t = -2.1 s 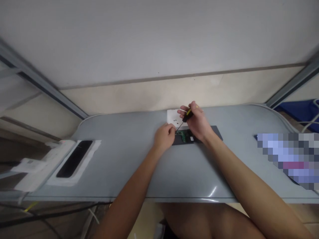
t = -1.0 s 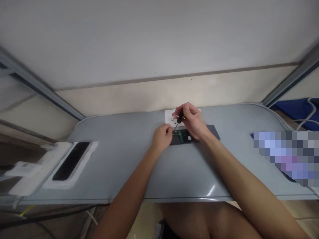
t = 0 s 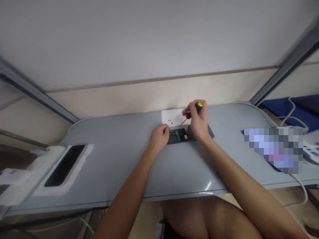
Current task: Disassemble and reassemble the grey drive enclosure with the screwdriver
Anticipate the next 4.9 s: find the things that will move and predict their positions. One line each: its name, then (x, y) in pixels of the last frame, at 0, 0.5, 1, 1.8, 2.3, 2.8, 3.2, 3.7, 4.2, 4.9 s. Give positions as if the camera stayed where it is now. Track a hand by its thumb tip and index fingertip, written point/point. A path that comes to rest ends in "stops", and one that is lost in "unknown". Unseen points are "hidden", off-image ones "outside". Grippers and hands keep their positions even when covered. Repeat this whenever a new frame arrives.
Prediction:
black and yellow screwdriver: (190, 114) (202, 134) (196, 132) (200, 108) (188, 113) (189, 113) (205, 112) (205, 115) stops
grey enclosure cover: (204, 133) (199, 133) (191, 134) hidden hidden hidden hidden hidden hidden hidden
left hand: (166, 129)/(171, 133) (167, 129)/(170, 127) (167, 129)/(171, 129) (170, 131)/(173, 128) (181, 144)/(182, 132) (179, 133)/(177, 133) (176, 125)/(174, 129) (188, 132)/(187, 128) (188, 133)/(188, 130) (190, 133)/(189, 132)
right hand: (194, 104)/(195, 106) (201, 139)/(195, 127) (194, 139)/(187, 129) (195, 104)/(189, 105) (194, 105)/(189, 112) (196, 103)/(189, 112) (210, 103)/(208, 108) (207, 106)/(208, 111) stops

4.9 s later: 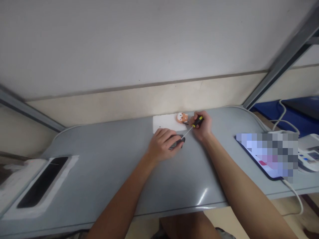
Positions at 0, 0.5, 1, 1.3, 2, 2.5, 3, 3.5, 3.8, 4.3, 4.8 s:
black and yellow screwdriver: (195, 123) (191, 118) (180, 122) (180, 123) (182, 122) (180, 125) (180, 125) (181, 124) (185, 120) (180, 123) (183, 120)
left hand: (181, 142)/(180, 141) (176, 141)/(178, 140) (145, 123)/(151, 127) (157, 131)/(163, 129) (156, 131)/(160, 128) (161, 137)/(165, 129) (161, 139)/(166, 129) (161, 141)/(166, 129) (154, 135)/(154, 129) (163, 142)/(164, 135) (164, 138)/(165, 132)
right hand: (197, 113)/(199, 118) (196, 108)/(195, 115) (184, 113)/(180, 120) (183, 113)/(181, 120) (186, 111)/(185, 119) (182, 115)/(182, 121) (182, 115)/(182, 121) (184, 115)/(183, 120) (190, 111)/(187, 118) (183, 113)/(180, 120) (189, 110)/(185, 117)

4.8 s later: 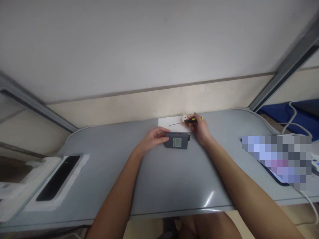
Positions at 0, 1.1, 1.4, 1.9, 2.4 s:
black and yellow screwdriver: (188, 121) (194, 118) (197, 118) (190, 124) (189, 125)
grey drive enclosure: (176, 140) (182, 144) (181, 140) (178, 139) (175, 141)
left hand: (170, 139)/(170, 133) (176, 156)/(179, 138) (174, 141)/(174, 141) (166, 131)/(170, 138) (167, 131)/(170, 134)
right hand: (193, 112)/(189, 119) (202, 110)/(198, 116) (204, 110)/(202, 116) (193, 116)/(192, 120) (193, 117)/(192, 121)

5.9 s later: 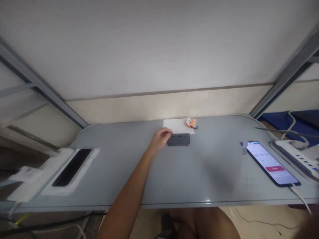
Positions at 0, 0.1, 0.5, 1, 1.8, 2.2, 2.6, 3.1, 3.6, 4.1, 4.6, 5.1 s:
black and yellow screwdriver: hidden hidden (188, 125) (187, 127) (204, 126) stops
left hand: (170, 133)/(172, 136) (168, 131)/(171, 135) (158, 127)/(161, 130) (172, 132)/(176, 132) (182, 140)/(184, 135) (183, 140)/(185, 135) (182, 139)/(185, 135) (182, 139)/(185, 135) (182, 139)/(185, 135) (182, 139)/(185, 135) (170, 135)/(177, 133) (165, 133)/(170, 131)

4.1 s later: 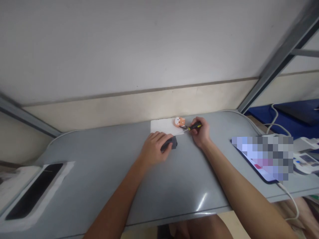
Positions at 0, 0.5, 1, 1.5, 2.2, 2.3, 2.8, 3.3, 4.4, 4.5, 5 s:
black and yellow screwdriver: (192, 127) (194, 127) (195, 126) (193, 128) (192, 128) (192, 128) (197, 126) (208, 125) (194, 145) stops
grey drive enclosure: (167, 144) (165, 143) (164, 144) (164, 143) (171, 144) (171, 145) (172, 145) (172, 144) (174, 146) stops
left hand: (171, 143)/(173, 139) (157, 140)/(165, 137) (152, 138)/(157, 136) (154, 138)/(158, 139) (160, 139)/(164, 143) (161, 138)/(164, 143) (170, 149)/(173, 140) (166, 140)/(168, 137) (167, 139)/(171, 141) stops
right hand: (196, 118)/(195, 124) (198, 117)/(198, 123) (198, 118)/(198, 124) (196, 119)/(196, 125) (195, 119)/(196, 125) (195, 119)/(196, 125) (201, 116)/(199, 123) (217, 113)/(209, 122) (188, 136)/(195, 148) (186, 139)/(194, 150) (185, 139)/(195, 148)

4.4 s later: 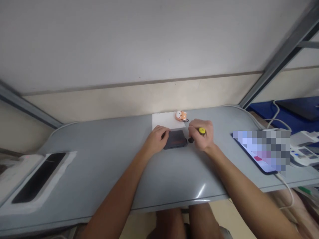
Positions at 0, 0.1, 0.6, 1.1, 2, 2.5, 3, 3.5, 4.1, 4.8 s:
black and yellow screwdriver: (195, 135) (194, 136) (194, 136) (182, 140) (191, 124) (192, 124) (191, 125) (198, 122) (191, 128) (184, 136)
grey drive enclosure: (175, 139) (175, 138) (175, 138) (173, 139) (174, 140) (174, 141) (174, 141) (175, 145) (162, 147) (163, 148)
left hand: (168, 132)/(172, 133) (168, 132)/(172, 133) (167, 132)/(172, 133) (168, 132)/(172, 133) (170, 135)/(173, 134) (157, 124)/(157, 124) (157, 125)/(157, 125) (173, 145)/(174, 137) (164, 133)/(168, 134) (169, 136)/(171, 136)
right hand: (190, 127)/(196, 139) (187, 129)/(196, 140) (186, 130)/(197, 138) (179, 130)/(181, 143) (197, 114)/(191, 123) (200, 115)/(194, 121) (198, 116)/(192, 123) (205, 114)/(199, 119) (193, 117)/(190, 127) (184, 122)/(184, 135)

